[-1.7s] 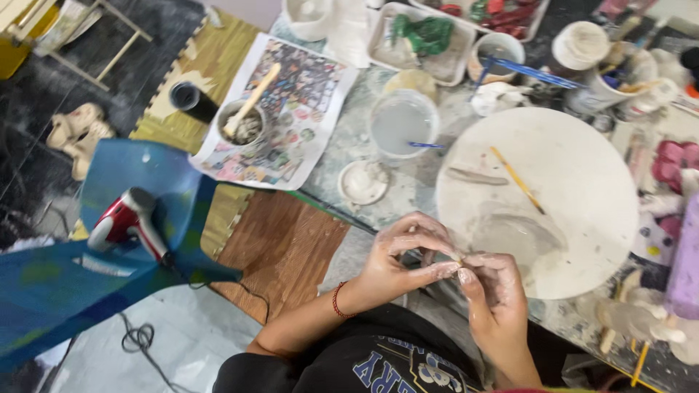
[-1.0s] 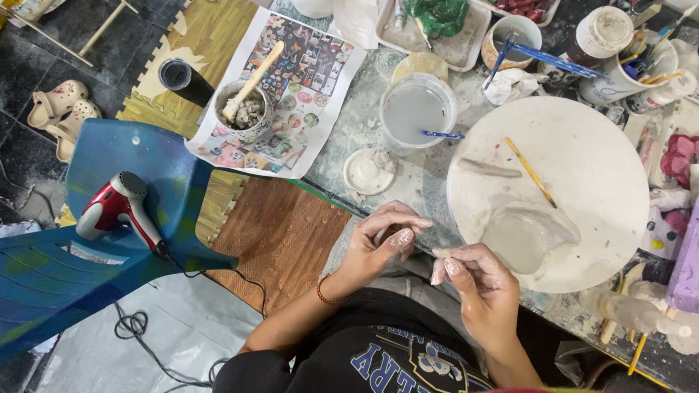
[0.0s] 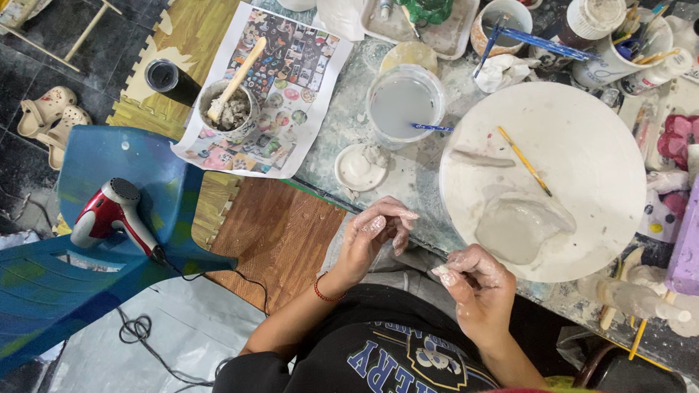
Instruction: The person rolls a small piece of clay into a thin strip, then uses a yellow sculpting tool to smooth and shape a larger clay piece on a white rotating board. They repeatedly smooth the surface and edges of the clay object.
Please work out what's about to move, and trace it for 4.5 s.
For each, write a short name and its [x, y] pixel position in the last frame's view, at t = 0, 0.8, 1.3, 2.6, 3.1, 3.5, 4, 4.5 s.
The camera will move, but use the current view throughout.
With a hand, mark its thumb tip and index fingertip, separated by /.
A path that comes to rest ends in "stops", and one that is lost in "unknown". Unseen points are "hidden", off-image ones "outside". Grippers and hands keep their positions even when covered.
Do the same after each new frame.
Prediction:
yellow sculpting tool: hidden hidden [529, 322] [563, 359] [555, 353] [566, 367] [554, 370] [560, 360]
thin rolled clay strip: hidden hidden hidden [468, 268] [466, 266] [474, 277] [468, 277] [458, 281]
left hand: [381, 219]/[411, 218] [483, 310]/[492, 285] [491, 309]/[500, 292] [491, 336]/[509, 310] [494, 337]/[510, 309] [505, 344]/[521, 322] [500, 342]/[514, 320] [495, 344]/[508, 325]
right hand: [446, 272]/[453, 274] [489, 291]/[515, 296] [496, 303]/[520, 312] [517, 331]/[533, 326] [526, 330]/[536, 325] [524, 339]/[537, 329] [515, 338]/[532, 328] [515, 332]/[540, 328]

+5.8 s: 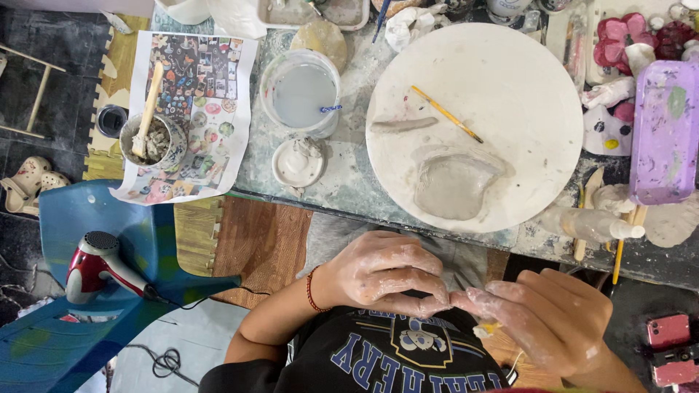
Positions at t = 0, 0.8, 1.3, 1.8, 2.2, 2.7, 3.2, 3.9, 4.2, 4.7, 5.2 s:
yellow sculpting tool: [488, 327] hidden hidden [479, 313] [476, 299] [474, 292] [443, 297] [432, 316] [434, 320] [451, 293] [459, 288]
left hand: [440, 311]/[440, 291] [424, 335]/[426, 312] [392, 314]/[398, 294] [378, 311]/[387, 291] [384, 309]/[393, 292] [379, 314]/[395, 289] [393, 333]/[407, 281] [403, 333]/[422, 275] [404, 326]/[421, 273] [428, 303]/[425, 281] [424, 307]/[418, 281]
right hand: [458, 298]/[485, 290] [450, 306]/[457, 295] [446, 301]/[455, 289] [430, 323]/[457, 295] [434, 310]/[466, 275] [440, 307]/[465, 269] [432, 303]/[434, 285] [434, 322]/[445, 309] [440, 321]/[451, 312] [450, 296]/[469, 291] [458, 293]/[479, 289]

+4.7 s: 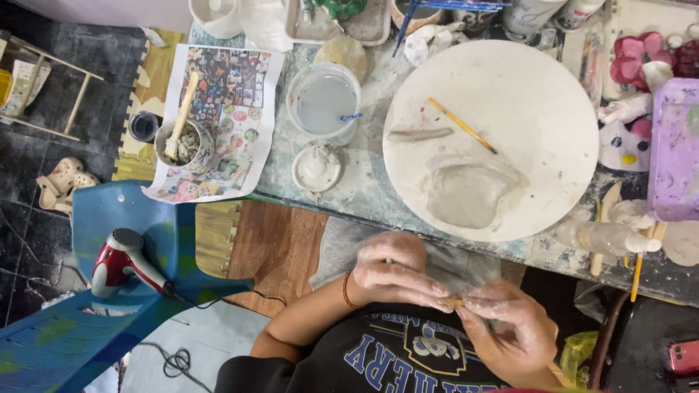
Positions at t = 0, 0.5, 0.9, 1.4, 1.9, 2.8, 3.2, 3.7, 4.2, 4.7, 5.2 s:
yellow sculpting tool: [463, 303] [471, 299] [466, 302] [473, 315] [452, 319] [461, 309] [464, 304] [466, 307] [461, 327] [464, 328] [462, 321]
left hand: [440, 312]/[437, 290] [436, 315]/[431, 289] [437, 312]/[435, 289] [436, 317]/[442, 287] [435, 332]/[436, 303] [432, 331]/[426, 301] [435, 332]/[433, 310] [429, 327]/[429, 306] [433, 335]/[436, 304] [435, 334]/[441, 303] [437, 325]/[446, 291]
right hand: [462, 307]/[482, 302] [470, 304]/[491, 301] [469, 307]/[481, 305] [476, 314]/[491, 306] [463, 324]/[469, 308] [466, 313]/[479, 304] [474, 307]/[488, 300] [476, 310]/[492, 304] [460, 329]/[477, 319] [471, 330]/[485, 323] [484, 333]/[484, 315]

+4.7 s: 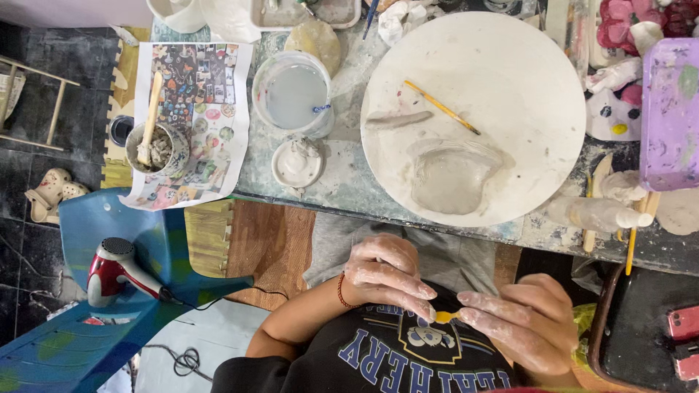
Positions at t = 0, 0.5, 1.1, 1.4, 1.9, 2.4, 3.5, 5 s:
yellow sculpting tool: [450, 317] [448, 309] [446, 299] [442, 292] [468, 208] [459, 205] [474, 217] [500, 239]
left hand: [422, 323]/[424, 293] [424, 314]/[430, 280] [420, 305]/[424, 261] [425, 301]/[429, 263] [418, 218]/[414, 194] [438, 243]/[424, 232] [448, 264]/[424, 253] [457, 272]/[426, 263]
right hand: [458, 318]/[471, 310] [471, 319]/[470, 301] [458, 306]/[467, 291] [469, 305]/[466, 292] [468, 216]/[478, 208] [457, 217]/[469, 209] [474, 232]/[484, 225] [493, 241]/[505, 238]

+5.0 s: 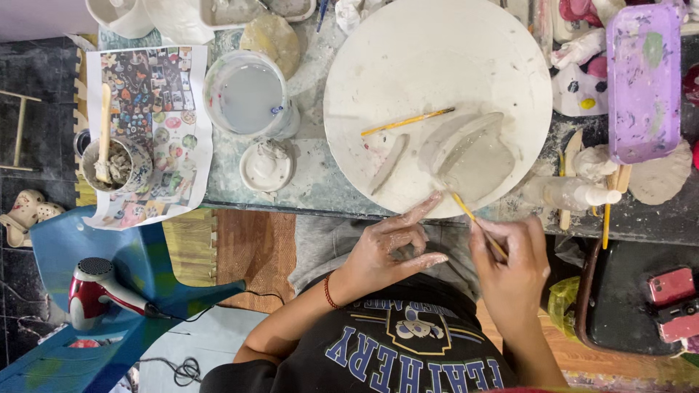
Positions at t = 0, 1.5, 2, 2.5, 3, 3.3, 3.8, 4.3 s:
yellow sculpting tool: [479, 226] [482, 228] [476, 223] [470, 220] [465, 200] [467, 189] [526, 180] [486, 213]
left hand: [438, 263]/[407, 257] [438, 262]/[401, 254] [437, 262]/[400, 255] [438, 261]/[402, 258] [434, 261]/[396, 258] [434, 261]/[393, 258] [397, 230]/[376, 241] [345, 209]/[358, 220]
right hand: [473, 228]/[484, 224] [475, 227]/[488, 225] [470, 226]/[485, 223] [465, 221]/[480, 218] [470, 207]/[477, 194] [478, 203]/[480, 189] [532, 193]/[549, 184] [492, 221]/[503, 212]

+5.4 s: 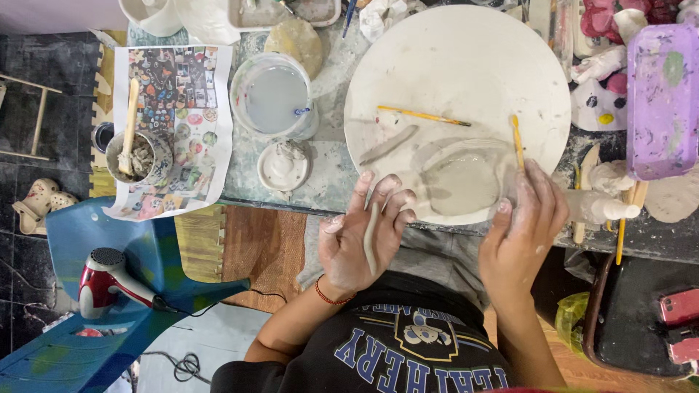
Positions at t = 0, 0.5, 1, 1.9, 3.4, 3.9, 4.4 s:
yellow sculpting tool: [520, 155] [516, 168] [516, 164] [582, 191] [473, 259] [464, 256] [485, 260]
thin rolled clay strip: [369, 238] [381, 237] [389, 231] [384, 245] [395, 240] [394, 245] [392, 246]
left hand: [336, 218]/[373, 175] [371, 211]/[392, 149] [405, 245]/[399, 154] [365, 232]/[405, 141] [394, 203]/[431, 135] [417, 233]/[430, 141] [415, 229]/[426, 145]
right hand: [504, 201]/[516, 177] [560, 225]/[664, 248] [517, 191]/[540, 178] [578, 235]/[586, 238] [492, 246]/[491, 248] [488, 248]/[490, 249] [499, 256]/[507, 252]

